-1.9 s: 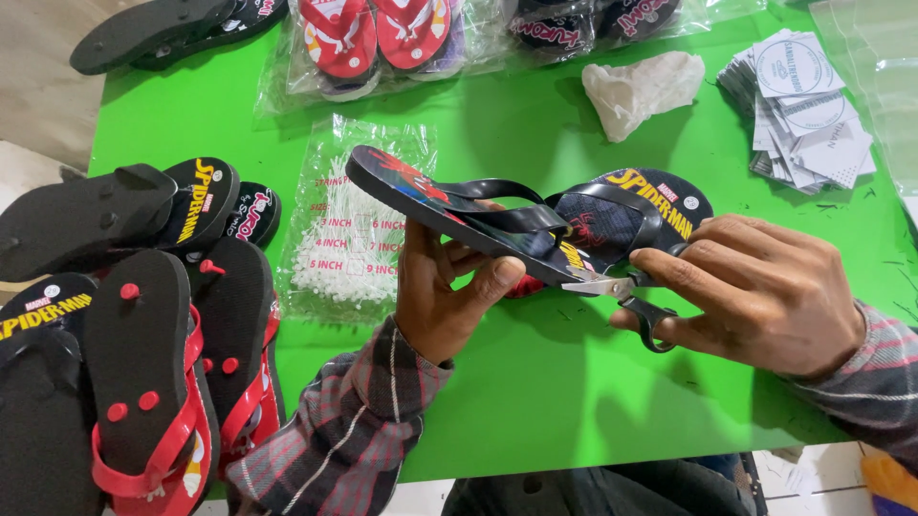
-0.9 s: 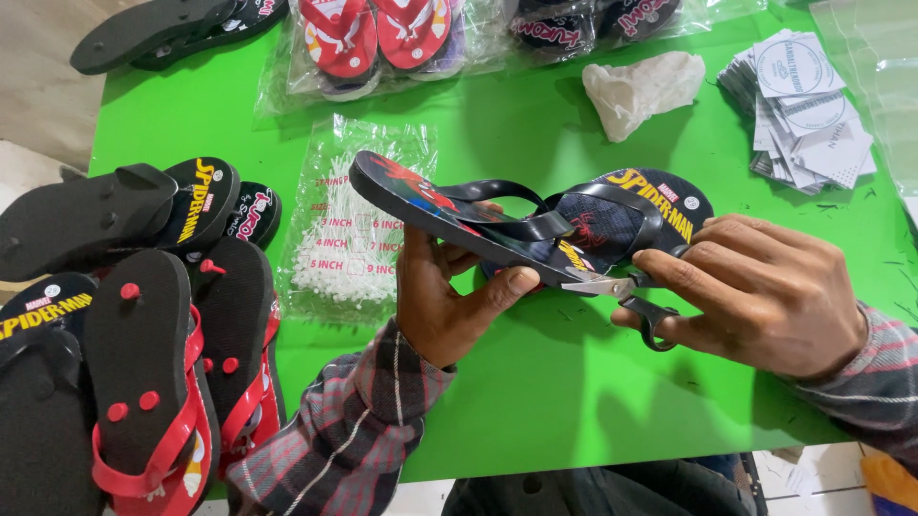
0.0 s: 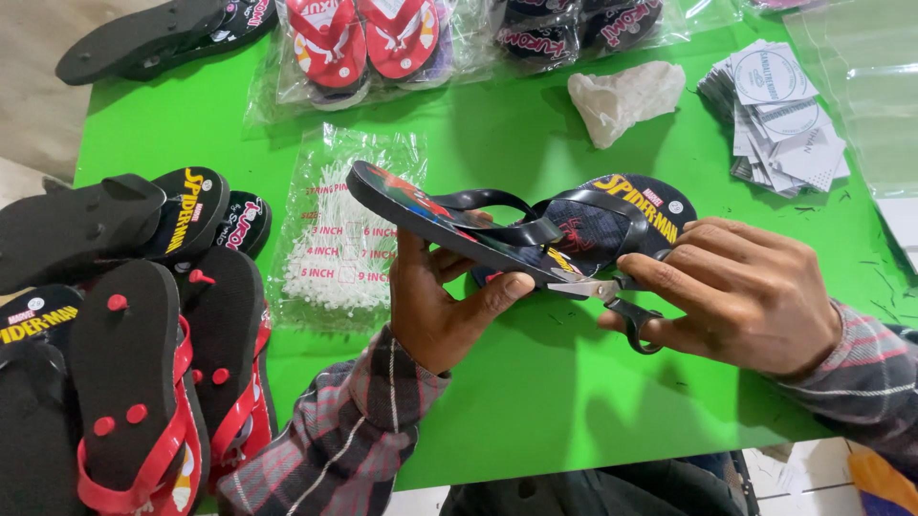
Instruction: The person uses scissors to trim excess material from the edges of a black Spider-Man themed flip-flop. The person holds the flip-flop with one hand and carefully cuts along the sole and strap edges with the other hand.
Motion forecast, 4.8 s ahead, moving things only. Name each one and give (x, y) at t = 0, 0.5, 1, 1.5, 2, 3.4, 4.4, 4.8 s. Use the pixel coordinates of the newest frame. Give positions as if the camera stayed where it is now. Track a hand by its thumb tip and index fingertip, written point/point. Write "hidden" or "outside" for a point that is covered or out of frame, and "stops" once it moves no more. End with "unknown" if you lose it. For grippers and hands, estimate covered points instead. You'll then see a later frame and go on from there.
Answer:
left hand: (525, 282)/(468, 209) (524, 284)/(472, 215) (531, 293)/(479, 221) (533, 292)/(486, 229) (554, 307)/(504, 233) (562, 313)/(505, 231) (559, 312)/(497, 226) (565, 316)/(509, 233)

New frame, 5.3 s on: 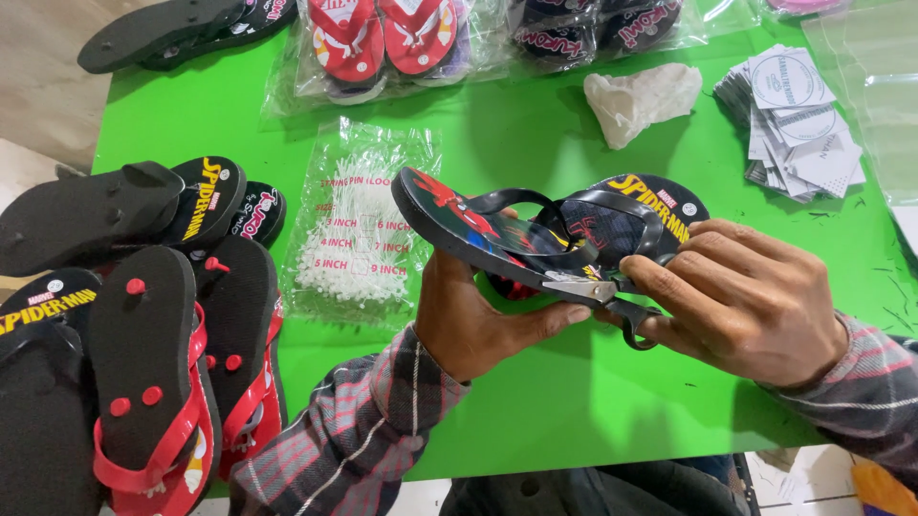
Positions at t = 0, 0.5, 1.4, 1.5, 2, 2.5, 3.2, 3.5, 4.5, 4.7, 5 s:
black-handled scissors: (604, 291) (604, 291) (605, 294) (605, 294) (603, 297) (600, 298) (591, 304) (710, 252) (736, 163) (726, 168) (696, 215)
left hand: (576, 310)/(527, 235) (576, 310)/(534, 243) (578, 313)/(536, 238) (577, 315)/(538, 241) (580, 319)/(544, 244) (579, 319)/(552, 249) (570, 312)/(548, 233) (548, 299)/(531, 232) (516, 292)/(517, 251) (496, 291)/(490, 279) (504, 275)/(504, 209)
right hand: (624, 316)/(630, 266) (624, 308)/(627, 265) (623, 309)/(627, 265) (625, 309)/(628, 266) (614, 316)/(629, 269) (607, 327)/(626, 268) (597, 320)/(606, 266) (660, 288)/(696, 203) (665, 246)/(663, 189) (666, 255)/(656, 174) (647, 292)/(632, 235)

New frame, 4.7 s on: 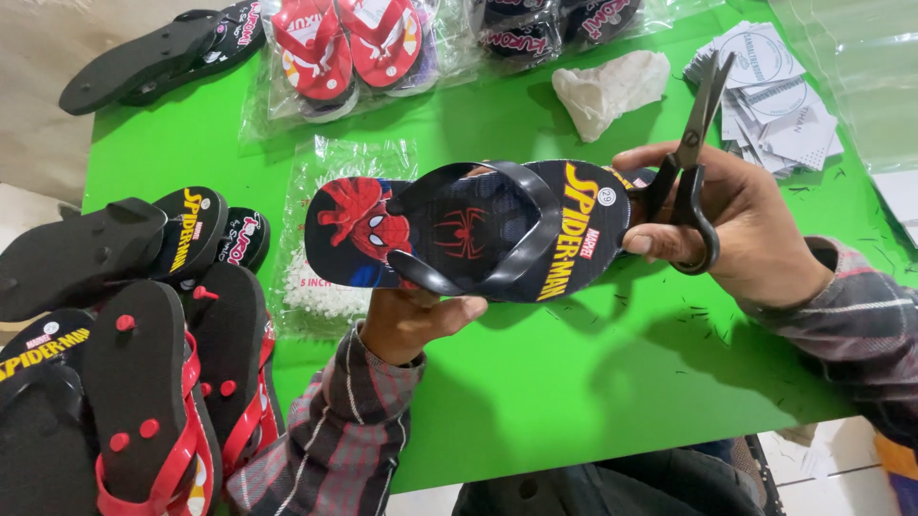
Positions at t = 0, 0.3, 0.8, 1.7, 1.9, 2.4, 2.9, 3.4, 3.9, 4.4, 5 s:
black Spider-Man flip-flop: (469, 232) (469, 225) (453, 218) (417, 201) (415, 200) (410, 203) (420, 212) (434, 211) stops
black-handled scissors: (687, 155) (660, 204) (621, 245) (589, 262) (592, 246) (588, 271) (585, 275) (585, 278) (582, 282) stops
black Spider-Man flip-flop: (635, 193) (635, 193) (635, 193) (611, 247) (604, 247) stops
left hand: (479, 294)/(471, 282) (479, 279)/(476, 213) (501, 286)/(493, 202) (384, 270)/(432, 187) (379, 274)/(434, 193) (429, 269)/(434, 182) (431, 277)/(457, 195) (434, 271)/(466, 199) (435, 267)/(476, 202) (433, 268)/(470, 202) (445, 271)/(473, 204)
right hand: (636, 246)/(621, 166) (619, 284)/(601, 228) (573, 293)/(572, 263) (618, 286)/(611, 232) (619, 282)/(623, 215) (614, 308)/(621, 234) (605, 318)/(617, 225) (600, 309)/(614, 235) (608, 310)/(615, 241) (609, 306)/(617, 242) (605, 314)/(614, 247)

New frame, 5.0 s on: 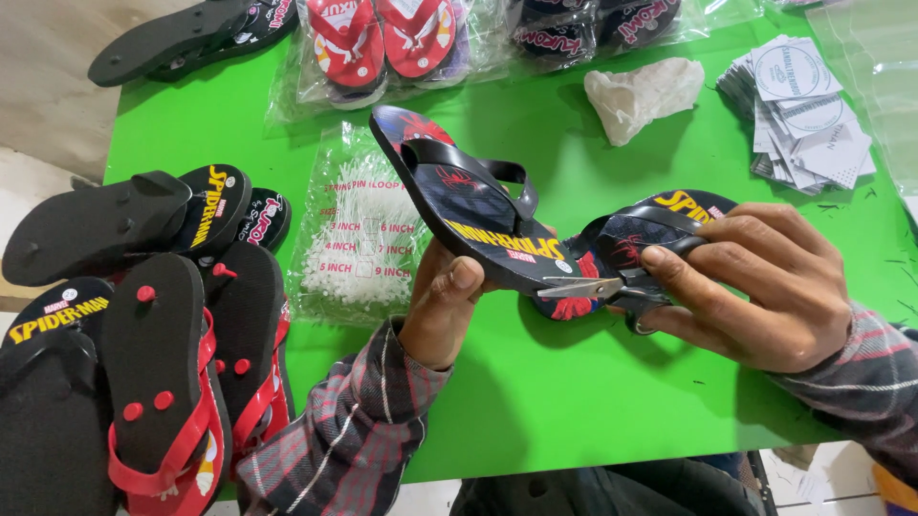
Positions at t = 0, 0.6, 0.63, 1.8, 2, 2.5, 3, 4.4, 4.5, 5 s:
left hand: (477, 265)/(503, 201) (488, 273)/(513, 205) (489, 273)/(514, 206) (491, 277)/(511, 202) (493, 280)/(510, 206) (497, 280)/(510, 205) (496, 277)/(511, 206) (504, 282)/(507, 203) (502, 281)/(506, 203) (516, 291)/(506, 202)
right hand: (635, 319)/(648, 252) (630, 325)/(648, 250) (631, 325)/(647, 250) (625, 333)/(641, 248) (627, 337)/(644, 249) (628, 334)/(647, 254) (635, 328)/(645, 256) (633, 329)/(645, 262) (636, 330)/(647, 263) (630, 337)/(647, 257)

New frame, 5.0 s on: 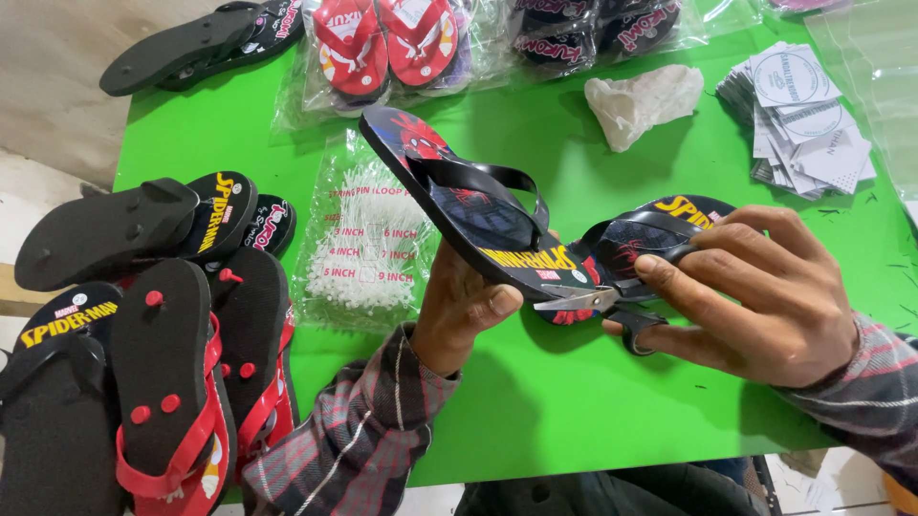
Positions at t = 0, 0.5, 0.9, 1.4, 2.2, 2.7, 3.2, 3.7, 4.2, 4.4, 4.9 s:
black Spider-Man flip-flop: (472, 206) (468, 208) (468, 207) (466, 206) (472, 205) (470, 206) (465, 206) (490, 221) (512, 187) (519, 187) (533, 191)
black-handled scissors: (605, 300) (606, 299) (605, 298) (604, 297) (604, 300) (605, 296) (644, 270) (641, 304) (705, 208) (713, 198) (727, 181)
left hand: (517, 297)/(507, 209) (514, 295)/(505, 209) (513, 295)/(503, 206) (509, 290)/(502, 204) (521, 292)/(502, 198) (520, 292)/(500, 199) (508, 284)/(495, 193) (590, 324)/(498, 220) (506, 249)/(471, 240) (488, 242)/(468, 226) (480, 235)/(441, 208)
right hand: (629, 342)/(646, 262) (626, 347)/(646, 259) (636, 343)/(644, 263) (634, 332)/(644, 267) (633, 339)/(645, 268) (639, 331)/(642, 272) (629, 344)/(650, 235) (601, 332)/(615, 267) (645, 268)/(658, 211) (653, 267)/(660, 207) (664, 249)/(659, 203)

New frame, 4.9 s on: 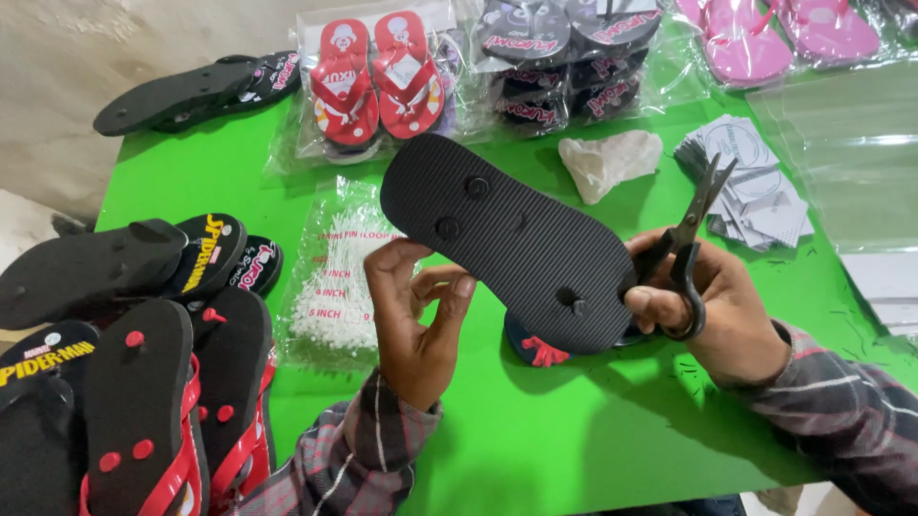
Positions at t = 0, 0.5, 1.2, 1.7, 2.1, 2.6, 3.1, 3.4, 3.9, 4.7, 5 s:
black Spider-Man flip-flop: (512, 241) (520, 272) (433, 257) (432, 255) (415, 257) stops
black-handled scissors: (684, 236) (693, 217) (660, 307) (629, 269) (583, 314) (572, 332) (569, 341) (569, 341) (568, 340) stops
left hand: (463, 281)/(427, 255) (470, 296)/(381, 197) (380, 241)/(346, 214) (383, 243)/(337, 217) (353, 237)/(326, 194) (357, 240)/(327, 185) (359, 237)/(343, 189) (358, 237)/(342, 188) (361, 241)/(339, 187) (364, 239)/(338, 191) (374, 242)/(341, 194)
right hand: (632, 296)/(626, 253) (650, 280)/(620, 257) (609, 343)/(618, 276) (638, 310)/(638, 236) (618, 364)/(608, 285) (611, 374)/(598, 307) (606, 382)/(592, 319) (608, 382)/(592, 322) (609, 386)/(593, 320) stops

